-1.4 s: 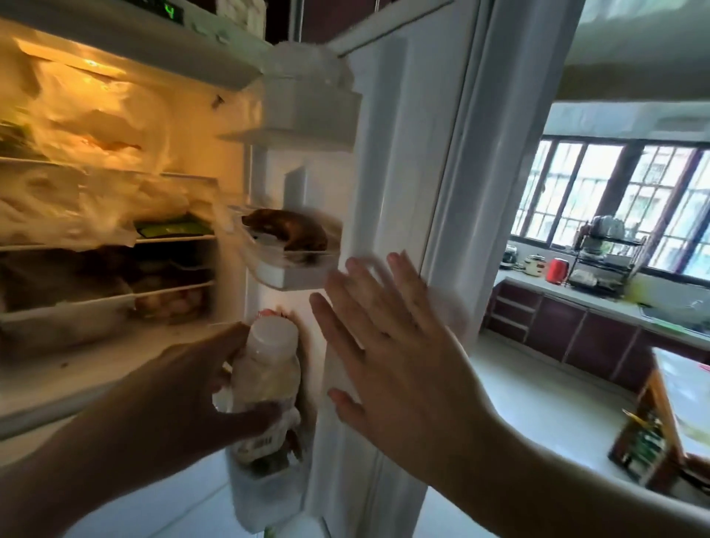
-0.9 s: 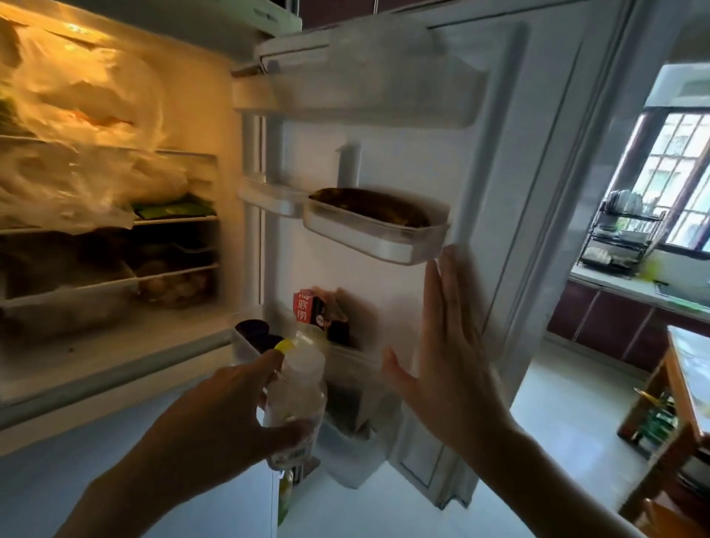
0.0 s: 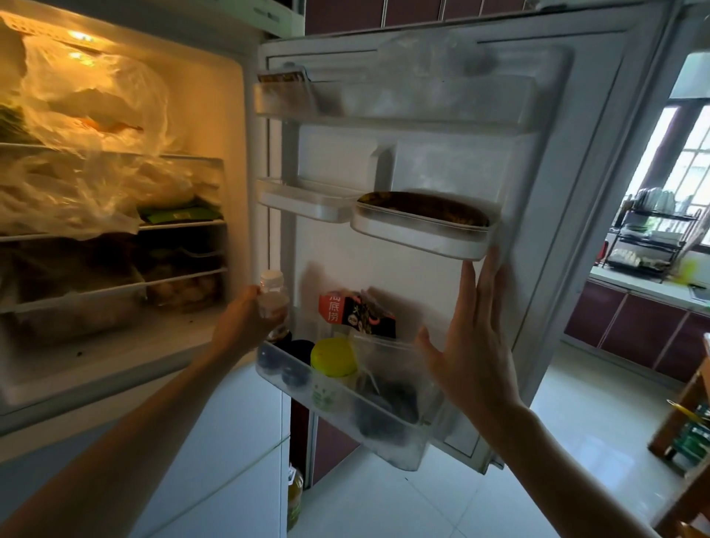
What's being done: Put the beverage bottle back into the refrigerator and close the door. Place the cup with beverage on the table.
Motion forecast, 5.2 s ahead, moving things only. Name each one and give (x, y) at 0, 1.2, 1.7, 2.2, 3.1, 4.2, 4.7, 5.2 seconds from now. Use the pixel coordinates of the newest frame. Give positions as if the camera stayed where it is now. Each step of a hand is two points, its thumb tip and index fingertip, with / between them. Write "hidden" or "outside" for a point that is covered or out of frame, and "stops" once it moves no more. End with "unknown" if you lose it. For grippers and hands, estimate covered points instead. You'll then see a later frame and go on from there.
small clear plastic bottle with white cap: (273, 306) (306, 281) (306, 281) hidden hidden hidden hidden hidden
white refrigerator door: (427, 238) (402, 231) (386, 247) (176, 254) (100, 198) (110, 228) stops
left hand: (287, 313)/(268, 300) (579, 336)/(559, 294) (526, 387)/(490, 357) (147, 416)/(229, 313) outside (219, 403)/(220, 387) (345, 428)/(343, 411) (373, 366)/(364, 347)
right hand: (419, 323)/(473, 260) (524, 339)/(557, 319) (441, 419)/(456, 355) (150, 452)/(225, 269) (84, 295)/(113, 210) (236, 404)/(262, 359) (369, 446)/(384, 424) (397, 374)/(404, 361)

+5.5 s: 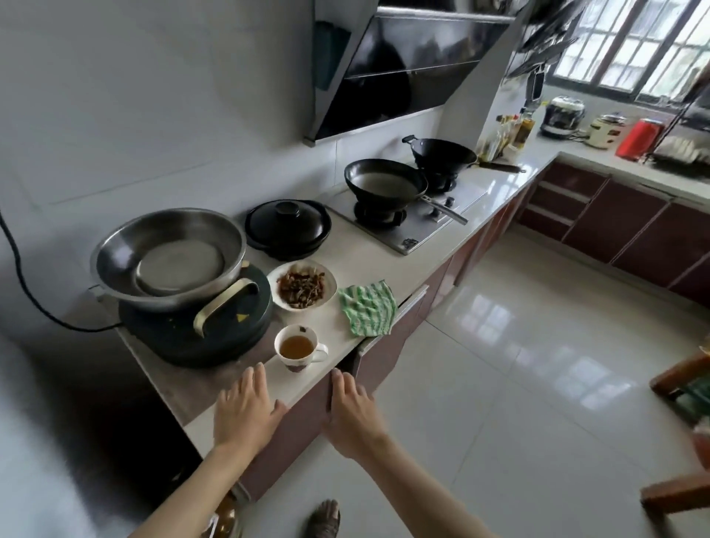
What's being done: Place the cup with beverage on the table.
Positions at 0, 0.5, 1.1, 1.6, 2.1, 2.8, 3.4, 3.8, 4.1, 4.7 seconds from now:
white cup of tea: (296, 348) (296, 339) (383, 323) (596, 382) outside outside outside outside outside outside
left hand: (279, 403)/(254, 369) (307, 372)/(276, 332) (376, 363)/(368, 312) (574, 397)/(587, 360) outside outside outside outside outside outside
right hand: (321, 417)/(336, 365) (289, 359)/(309, 310) (371, 336)/(388, 304) (581, 393)/(616, 370) outside outside outside outside outside outside

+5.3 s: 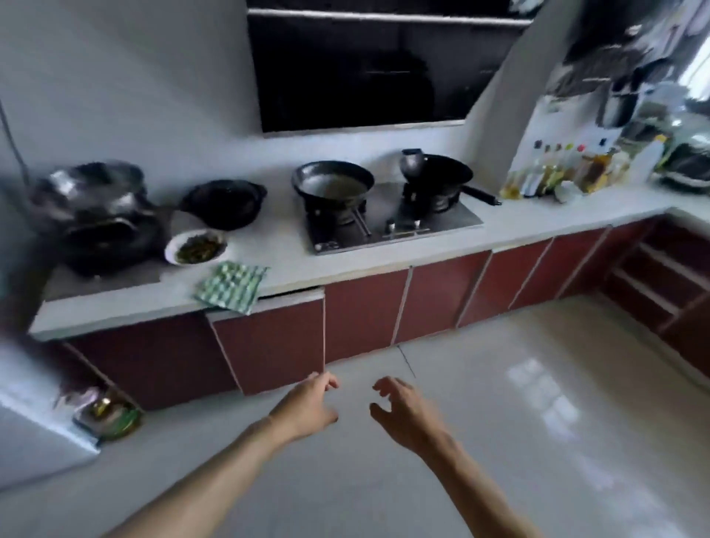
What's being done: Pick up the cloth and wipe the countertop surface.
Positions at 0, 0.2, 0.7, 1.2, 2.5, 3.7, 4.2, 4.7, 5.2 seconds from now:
green and white striped cloth: (232, 286) (232, 286) (232, 286) (228, 286) (118, 333) (139, 324) (118, 325) (244, 293) (283, 285)
left hand: (335, 412)/(337, 385) (253, 402)/(250, 382) (130, 365)/(123, 361) (38, 347)/(15, 354) (31, 325)/(25, 331) (18, 321)/(22, 324) (2, 331)/(14, 341) (5, 326)/(1, 339) (44, 322)/(25, 330)
right hand: (371, 406)/(374, 390) (283, 400)/(288, 384) (201, 333)/(202, 327) (191, 293)/(196, 282) (75, 331)/(72, 314) (89, 318)/(92, 305) (75, 320)/(65, 310) (203, 273)/(213, 260) (244, 268)/(255, 261)

